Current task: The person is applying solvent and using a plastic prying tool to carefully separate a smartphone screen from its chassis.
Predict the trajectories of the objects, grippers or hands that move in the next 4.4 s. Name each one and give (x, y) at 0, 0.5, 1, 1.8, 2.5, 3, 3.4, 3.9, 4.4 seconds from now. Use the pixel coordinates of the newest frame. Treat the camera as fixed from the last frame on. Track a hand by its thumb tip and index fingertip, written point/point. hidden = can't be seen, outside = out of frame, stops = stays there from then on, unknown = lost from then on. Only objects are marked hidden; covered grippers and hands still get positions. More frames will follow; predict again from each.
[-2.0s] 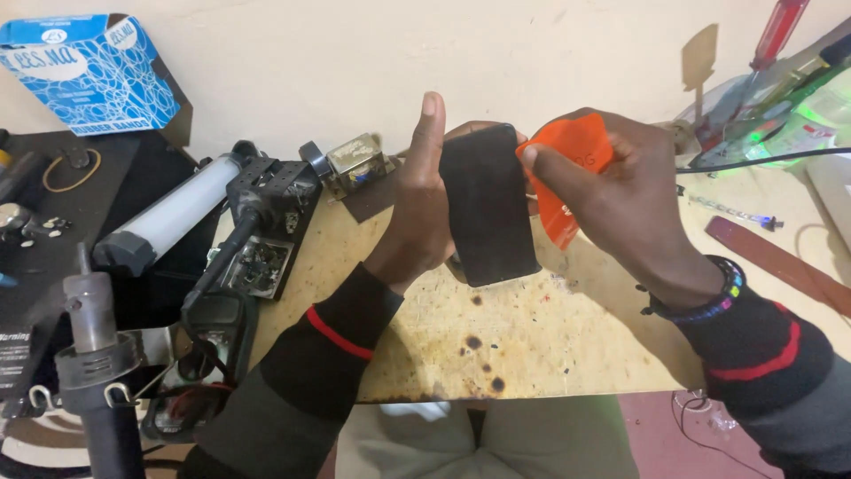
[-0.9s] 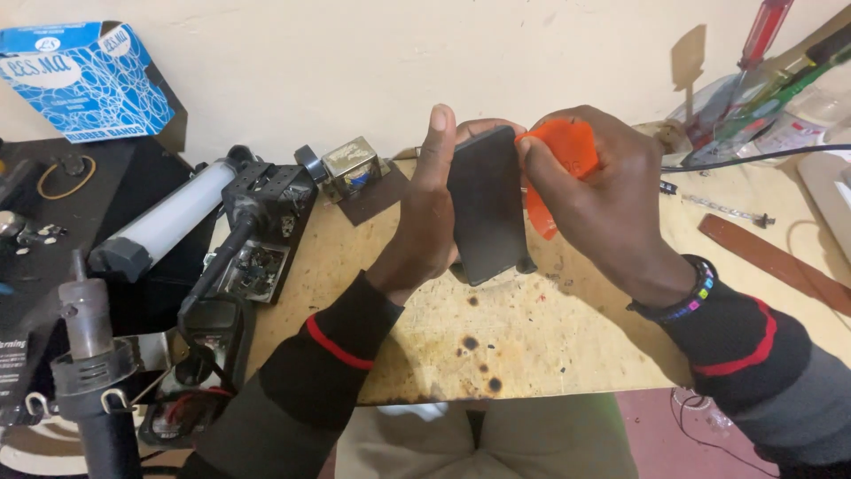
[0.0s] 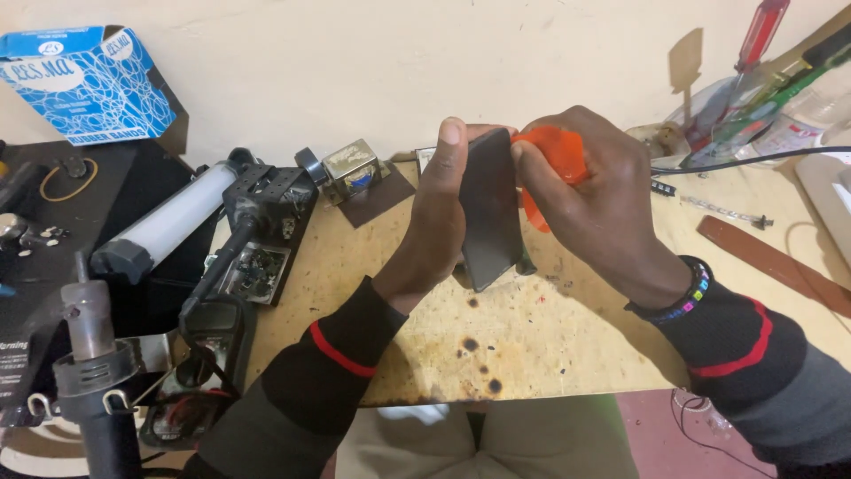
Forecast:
black smartphone: (489, 209) (488, 212) (489, 211) (492, 216) (495, 228) (490, 227) (491, 231) (486, 222) (483, 222)
orange plastic sheet: (553, 160) (564, 158) (559, 159) (553, 165) (546, 172) (541, 172) (541, 177) (535, 177) (532, 181)
left hand: (449, 126)/(518, 143) (435, 117)/(513, 141) (438, 119)/(513, 140) (451, 129)/(515, 146) (448, 132)/(513, 156) (447, 131)/(512, 156) (441, 128)/(515, 156) (425, 129)/(497, 141) (432, 127)/(497, 140)
right hand: (523, 140)/(528, 162) (532, 131)/(532, 171) (523, 138)/(526, 164) (525, 142)/(525, 163) (520, 151)/(517, 180) (514, 155)/(516, 183) (516, 155)/(522, 195) (520, 169)/(508, 184) (513, 159)/(503, 175)

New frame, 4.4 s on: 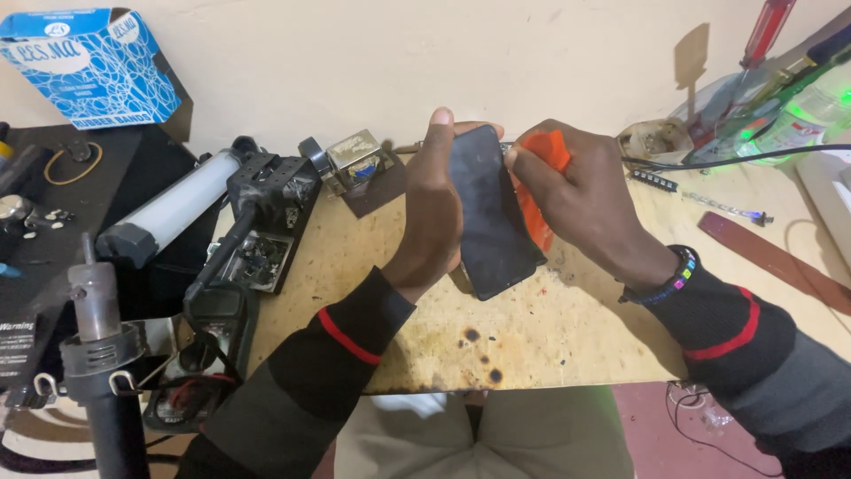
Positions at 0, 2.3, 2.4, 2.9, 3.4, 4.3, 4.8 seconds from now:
orange plastic sheet: (539, 173) (574, 204) (579, 213) (591, 240) (582, 245) (481, 234) (479, 234)
clear plastic bottle with white cap: (806, 117) hidden (774, 6) (587, 67) (592, 68) stops
left hand: (441, 116)/(505, 131) (444, 113)/(507, 144) (448, 105)/(510, 149) (437, 245)/(465, 119) (441, 216)/(468, 115) (466, 100)/(528, 158) (462, 100)/(530, 160)

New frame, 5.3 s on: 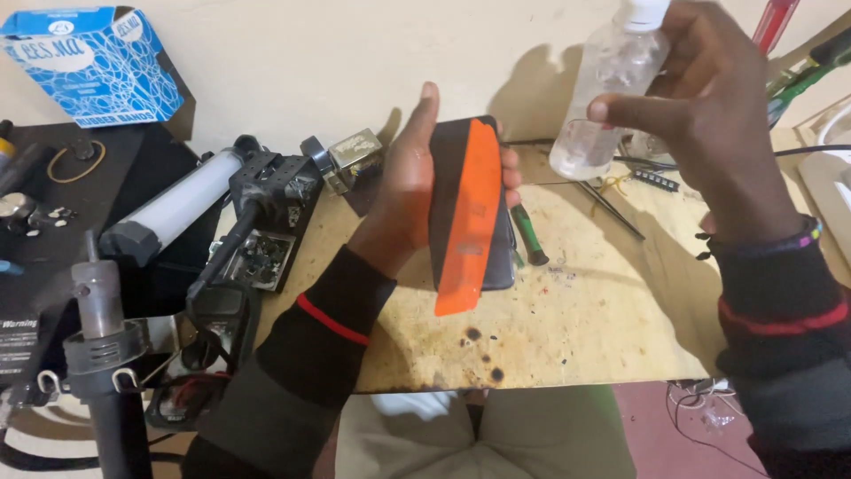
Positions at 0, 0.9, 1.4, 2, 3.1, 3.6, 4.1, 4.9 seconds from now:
black smartphone: (468, 206) (463, 205) (475, 220) (478, 218) (481, 217) (466, 196) (484, 206) (497, 219)
orange plastic sheet: (471, 218) (479, 211) (552, 238) (569, 219) (583, 208) (607, 153) (639, 119) (671, 122)
clear plastic bottle with white cap: (608, 93) (558, 115) stops
left hand: (428, 86)/(502, 138) (418, 88)/(490, 139) (449, 119)/(466, 96) (454, 89)/(541, 152) (464, 94)/(549, 159) (413, 73)/(506, 129) (429, 89)/(521, 142) (451, 103)/(531, 159)
right hand: (585, 110)/(627, 53) (646, 66)/(653, 61) (517, 183)/(534, 171) (529, 173)/(528, 165) (536, 167)/(555, 146) (583, 104)/(541, 123) (542, 130)/(532, 158) (544, 129)/(542, 150)

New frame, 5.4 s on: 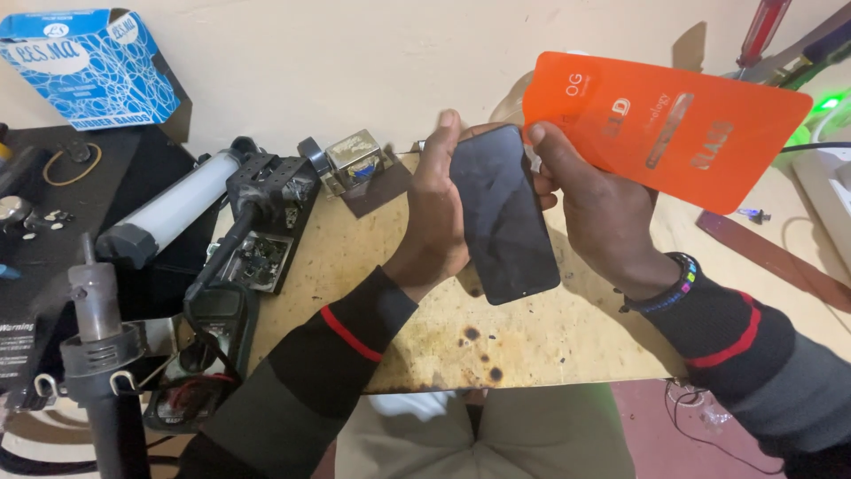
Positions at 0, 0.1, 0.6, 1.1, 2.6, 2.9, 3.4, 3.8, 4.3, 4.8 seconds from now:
black smartphone: (503, 214) (503, 214) (504, 215) (504, 215) (502, 222) (493, 218) (473, 200) (491, 206) (499, 212) (499, 212)
orange plastic sheet: (661, 125) (664, 126) (661, 128) (653, 138) (607, 152) (602, 158) (596, 160) (626, 126) (654, 123) (645, 139)
left hand: (448, 113)/(529, 141) (447, 114)/(532, 145) (448, 113)/(538, 149) (451, 115)/(529, 137) (443, 143)/(502, 144) (437, 136)/(497, 137) (413, 119)/(461, 112) (438, 115)/(491, 118) (448, 118)/(513, 124) (450, 127)/(506, 134)
right hand: (535, 123)/(546, 162) (536, 122)/(546, 160) (533, 125)/(544, 175) (535, 129)/(541, 179) (516, 180)/(518, 143) (514, 174)/(521, 144) (509, 165)/(524, 151) (520, 146)/(530, 148) (530, 134)/(539, 140) (524, 138)/(535, 146)

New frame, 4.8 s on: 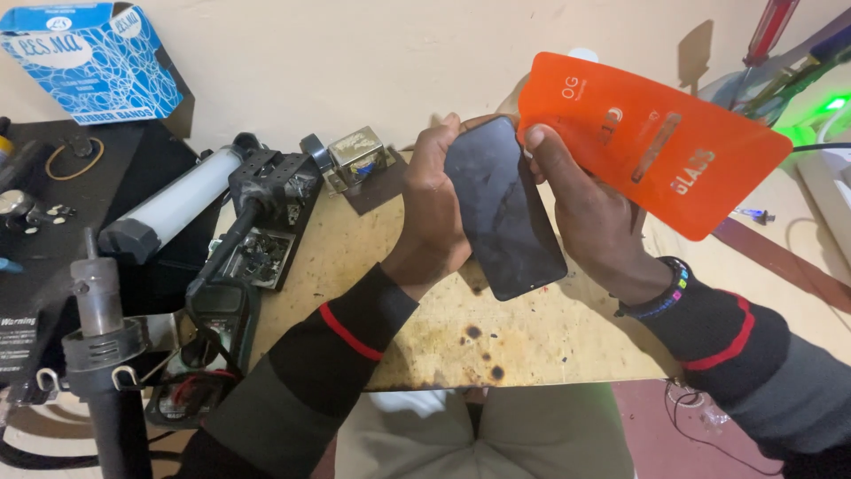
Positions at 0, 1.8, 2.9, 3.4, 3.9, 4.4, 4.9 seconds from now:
orange plastic sheet: (652, 137) (632, 145) (618, 157) (619, 157) (613, 147) stops
left hand: (456, 123)/(512, 131) (459, 132)/(507, 129) (449, 138)/(491, 138) (459, 134)/(503, 133) (457, 133)/(506, 137) (450, 130)/(494, 127) (454, 130)/(503, 126)
right hand: (529, 135)/(541, 143) (528, 146)/(532, 108) (517, 168)/(518, 151) (515, 175)/(518, 158) (515, 180)/(519, 164) (514, 172)/(513, 160) (518, 178)/(522, 165)

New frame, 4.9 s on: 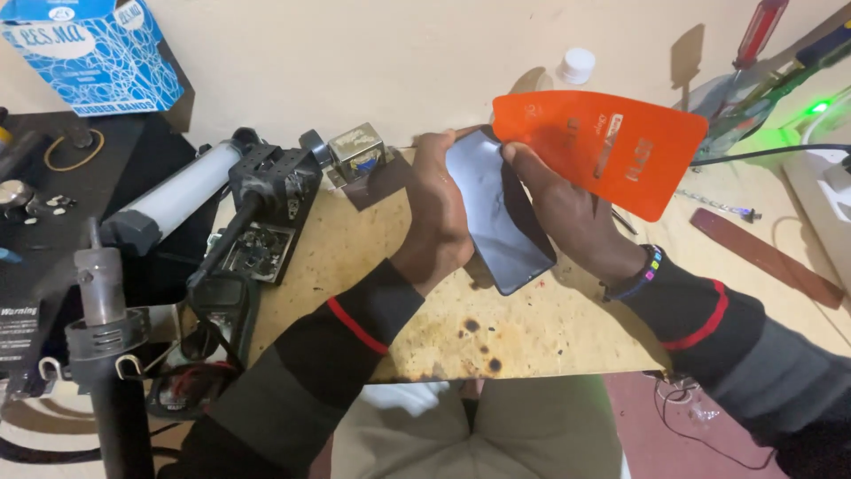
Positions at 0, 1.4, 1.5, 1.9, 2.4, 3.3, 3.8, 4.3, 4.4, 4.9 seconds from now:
black smartphone: (499, 210) (494, 208) (496, 209) (494, 198) (497, 203) (435, 156) (434, 156) (433, 151) stops
orange plastic sheet: (604, 145) (594, 141) (603, 144) (622, 134) (668, 108) (650, 184) (517, 90) (547, 87) (571, 102) (528, 104)
left hand: (455, 128)/(501, 125) (455, 131)/(495, 129) (462, 128)/(497, 127) (447, 116)/(502, 115) (457, 108)/(520, 113) (369, 76)/(426, 67) (369, 74)/(427, 71) (368, 73)/(422, 65) (364, 74)/(420, 65) (360, 72)/(417, 72)
right hand: (515, 177)/(518, 165) (486, 162)/(506, 156) (489, 165)/(509, 160) (515, 146)/(528, 154) (550, 132)/(545, 113) (564, 149)/(540, 157) (539, 158)/(547, 160) (505, 171)/(507, 121) (516, 160)/(512, 147) (497, 177)/(489, 167)

